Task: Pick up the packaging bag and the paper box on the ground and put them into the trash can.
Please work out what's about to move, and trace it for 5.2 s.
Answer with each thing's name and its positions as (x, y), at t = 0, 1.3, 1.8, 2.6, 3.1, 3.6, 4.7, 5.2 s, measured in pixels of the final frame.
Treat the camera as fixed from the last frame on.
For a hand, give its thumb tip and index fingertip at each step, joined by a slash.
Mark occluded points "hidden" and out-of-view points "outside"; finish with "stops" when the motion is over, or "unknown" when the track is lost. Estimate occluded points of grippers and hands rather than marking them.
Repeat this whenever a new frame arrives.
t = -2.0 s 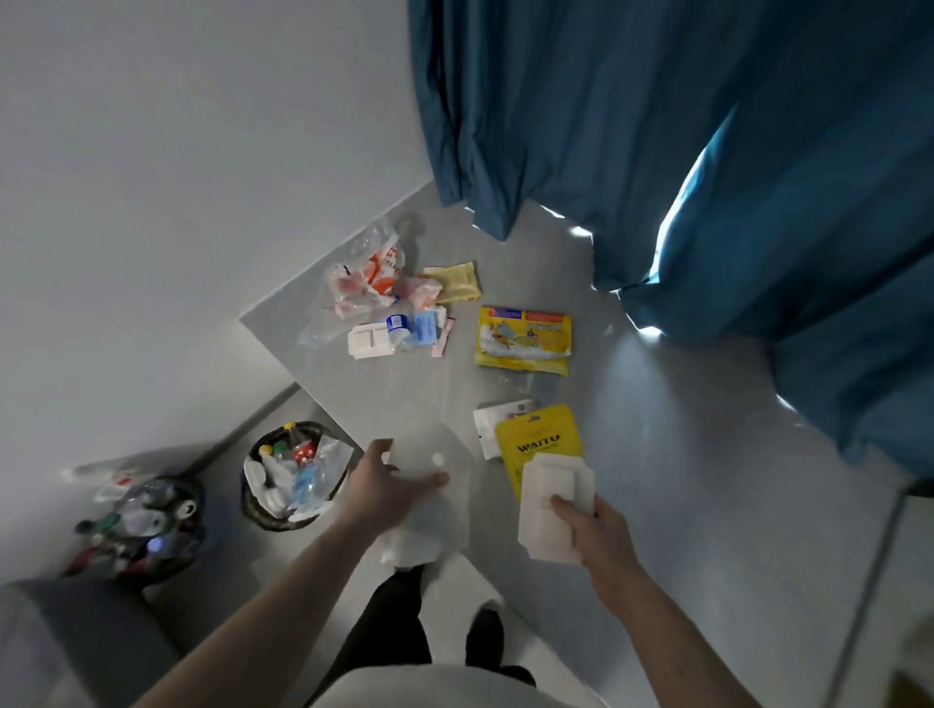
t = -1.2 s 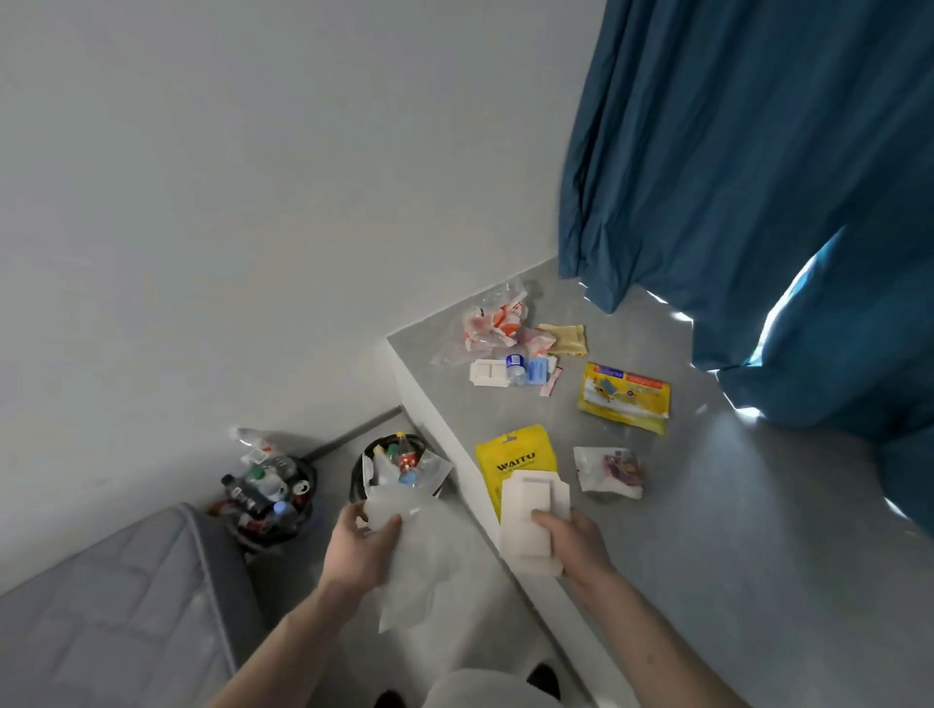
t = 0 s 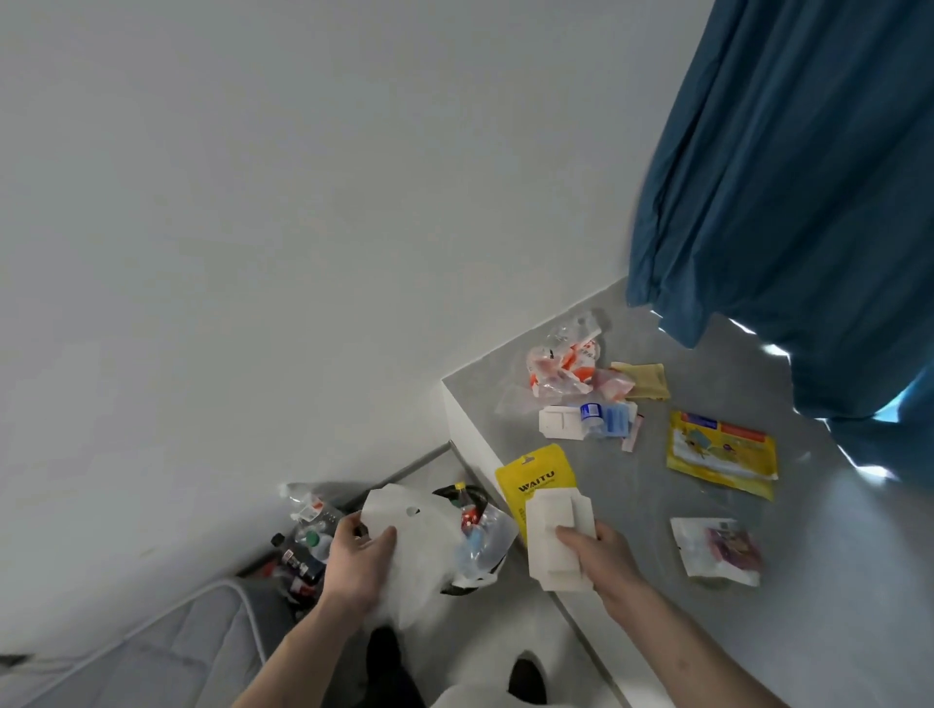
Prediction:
translucent white bag with hang hole: (414, 549) (449, 522) (453, 516) (453, 525) stops
white paper box and yellow WAITU pouch: (550, 517) (487, 520) (486, 514) (485, 517) stops
left hand: (392, 534)/(374, 524) (441, 510)/(435, 504) (439, 522)/(437, 495) (428, 551)/(445, 537) (421, 512)/(435, 489) (421, 476)/(442, 446) (637, 609)/(654, 558) (677, 558)/(687, 514)
right hand: (557, 533)/(561, 525) (482, 529)/(493, 531) (474, 539)/(492, 519) (469, 547)/(479, 535) (479, 534)/(490, 525) (506, 547)/(534, 515) outside/(845, 699) (836, 688)/(859, 642)

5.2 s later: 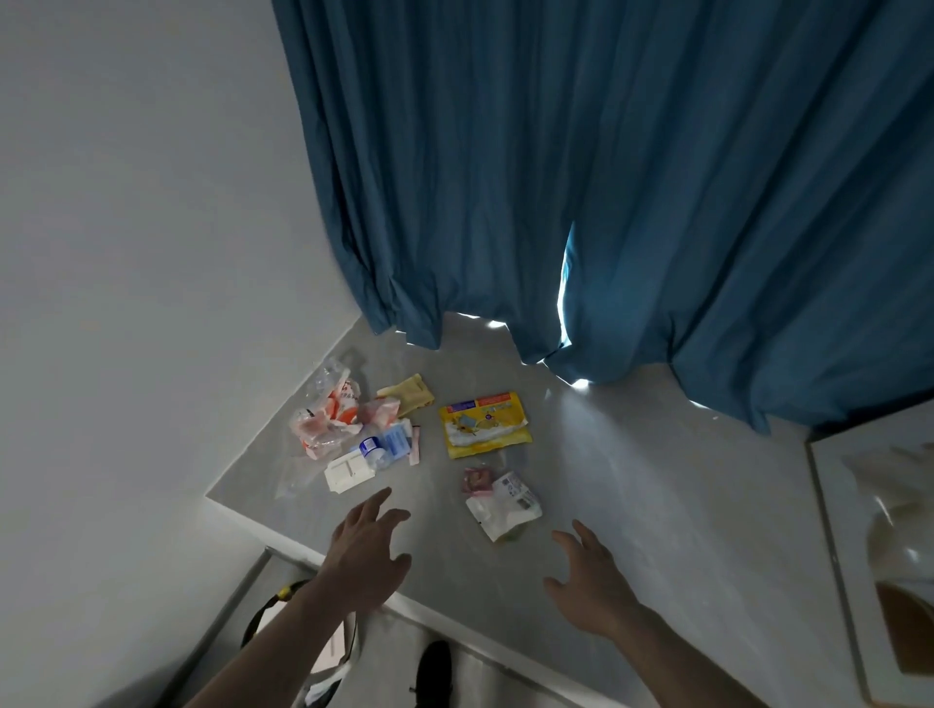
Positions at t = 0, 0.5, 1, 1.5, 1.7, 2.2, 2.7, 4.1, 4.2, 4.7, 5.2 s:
small pink wrapper: (479, 480) (479, 480) (479, 480) (475, 476) (479, 475) (465, 424) (464, 438) (400, 450) (406, 455) (416, 510) (421, 658)
white pouch with barcode: (505, 507) (505, 507) (505, 507) (504, 510) (509, 510) (533, 517) (512, 538) (525, 449) (520, 448) (550, 504) (582, 573)
large yellow snack bag: (485, 423) (485, 423) (485, 423) (485, 423) (485, 423) (487, 427) (494, 434) (416, 442) (417, 443) (426, 491) (447, 606)
small clear plastic wrapper: hidden hidden (505, 452) (505, 452) (505, 452) (505, 452) (505, 452) (505, 452) (515, 413) (541, 459) (548, 536)
left hand: (410, 553)/(411, 508) (411, 500)/(417, 475) (459, 502)/(459, 481) (479, 483)/(462, 486) (480, 489)/(477, 487) (467, 429)/(457, 437) (463, 440)/(454, 442) (401, 459)/(401, 451) (406, 461)/(406, 457) (422, 512)/(417, 508) (427, 649)/(421, 649)
right hand: (546, 575)/(555, 528) (520, 524)/(532, 495) (515, 513)/(547, 497) (499, 514)/(527, 511) (512, 517)/(524, 509) (541, 517)/(542, 509) (510, 529)/(525, 524) (526, 442)/(539, 438) (516, 439)/(531, 433) (555, 496)/(564, 481) (590, 569)/(592, 543)

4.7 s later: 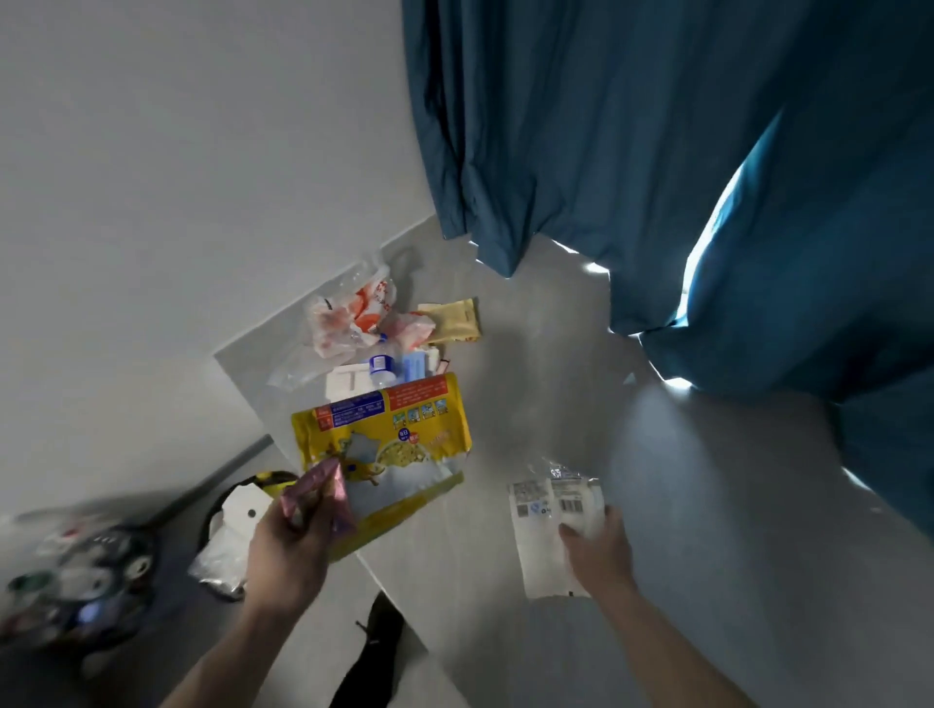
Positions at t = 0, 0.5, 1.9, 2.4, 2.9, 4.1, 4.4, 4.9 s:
small pink wrapper: (320, 493) outside outside outside (7, 489) (214, 504) (215, 510) (222, 510)
white pouch with barcode: (555, 537) outside (159, 604) (126, 558) (133, 544) (245, 534) stops
large yellow snack bag: (387, 455) outside outside outside (41, 508) (227, 497) (232, 500) (250, 500)
small clear plastic wrapper: (566, 474) (495, 627) hidden hidden hidden hidden hidden hidden
left hand: (337, 495)/(337, 485) outside outside outside outside/(9, 504) (206, 542)/(220, 514) (212, 557)/(236, 530) (220, 559)/(249, 520)
right hand: (563, 534)/(587, 518) outside/(564, 675) (144, 607)/(179, 570) (119, 556)/(153, 531) (131, 534)/(174, 517) (251, 535)/(279, 521) (257, 532)/(283, 522) (247, 547)/(256, 532)

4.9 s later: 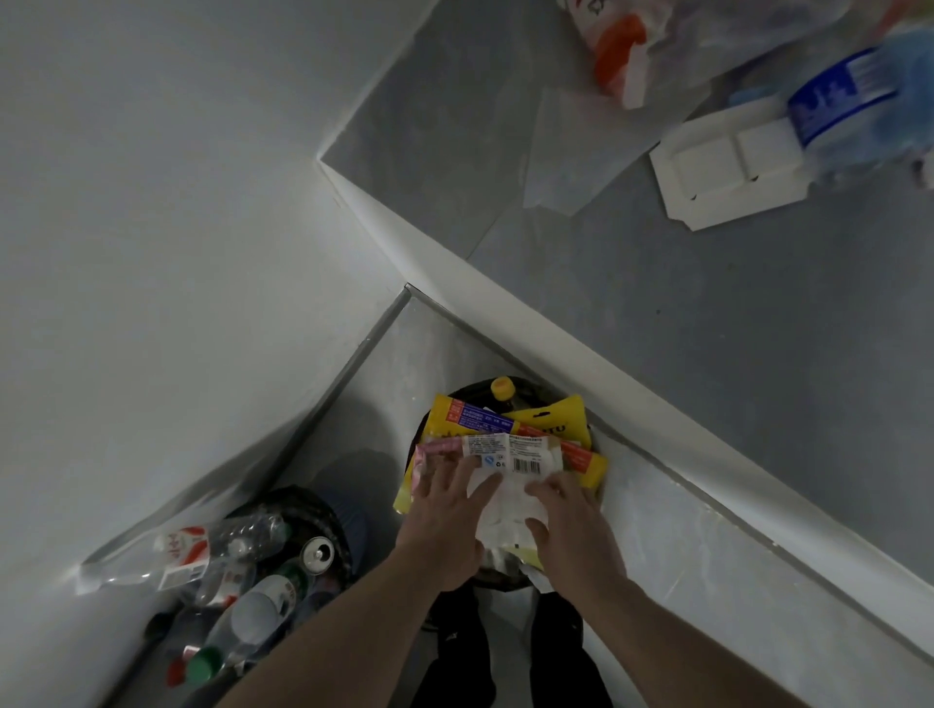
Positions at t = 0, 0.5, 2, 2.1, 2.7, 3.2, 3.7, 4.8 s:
small pink wrapper: (435, 454) hidden (430, 520) stops
white pouch with barcode: (509, 488) (495, 503) (496, 494) stops
large yellow snack bag: (482, 432) (500, 461) (535, 459) stops
white and orange plastic bag: (686, 36) (686, 36) (686, 36) (686, 36) (686, 36) (686, 36) (686, 36) outside
left hand: (482, 537)/(498, 465) (458, 540)/(488, 474) unknown
right hand: (527, 514)/(524, 483) (513, 527)/(503, 480) unknown

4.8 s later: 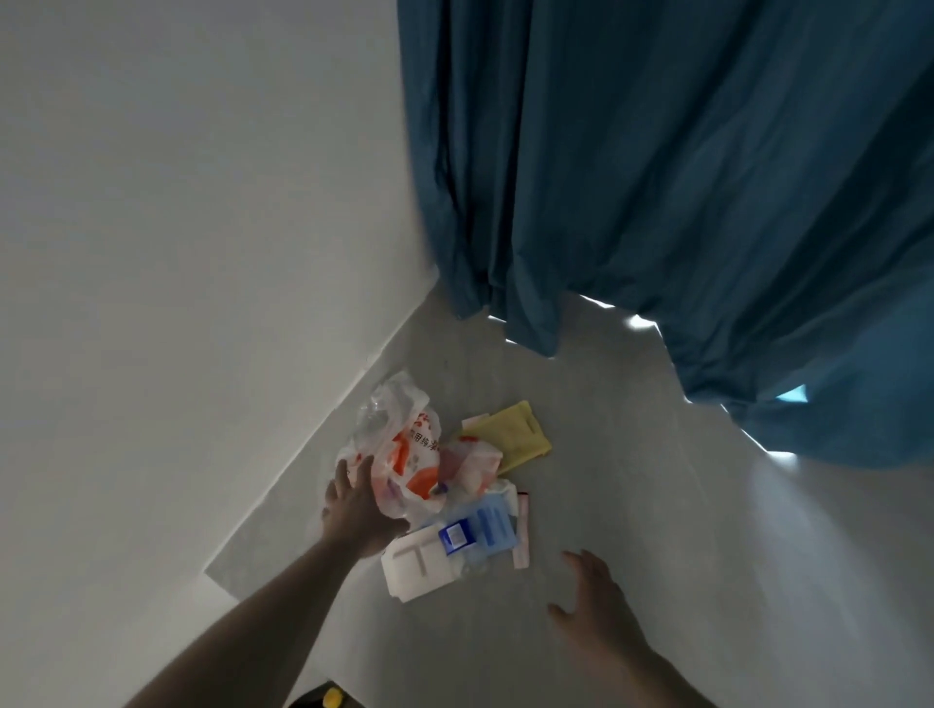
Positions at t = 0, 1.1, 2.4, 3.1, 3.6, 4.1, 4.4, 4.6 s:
white and orange plastic bag: (394, 450) (366, 424) (365, 519) outside outside outside outside outside
light blue packet with wrappers: (495, 524) (516, 540) (589, 546) outside outside hidden outside outside
left hand: (427, 518)/(374, 453) (355, 472)/(354, 464) (353, 621)/(344, 595) outside unknown
right hand: (544, 596)/(567, 543) (530, 541)/(537, 552) (616, 567)/(631, 572) outside outside unknown

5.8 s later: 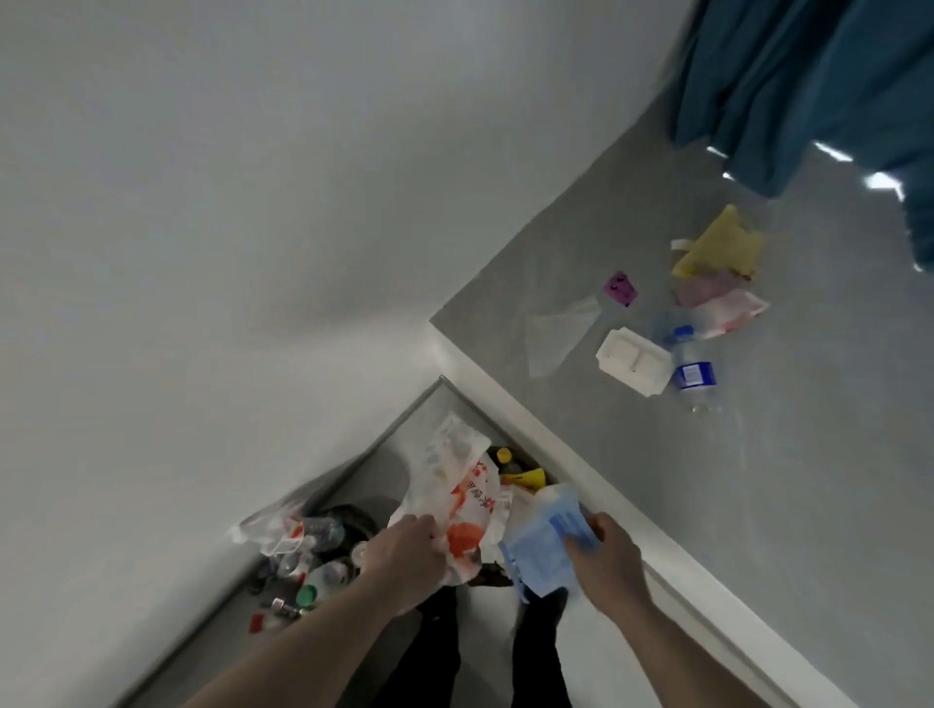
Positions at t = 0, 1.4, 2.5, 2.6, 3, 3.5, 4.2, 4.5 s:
white and orange plastic bag: (455, 499) (485, 521) (492, 521) (494, 519) (490, 524) (490, 524) (490, 524) hidden
light blue packet with wrappers: (549, 540) (512, 540) hidden hidden hidden hidden hidden hidden
left hand: (438, 548)/(437, 539) (471, 545)/(488, 506) (494, 557)/(498, 511) (490, 557)/(493, 512) (468, 560)/(475, 516) (551, 416)/(546, 368) (651, 366)/(590, 302) (645, 365)/(589, 299)
right hand: (566, 531)/(575, 533) (515, 534)/(515, 504) (516, 552)/(527, 525) (519, 556)/(530, 531) (539, 562)/(546, 544) (643, 459)/(653, 427) (712, 288)/(761, 238) (690, 292)/(724, 226)

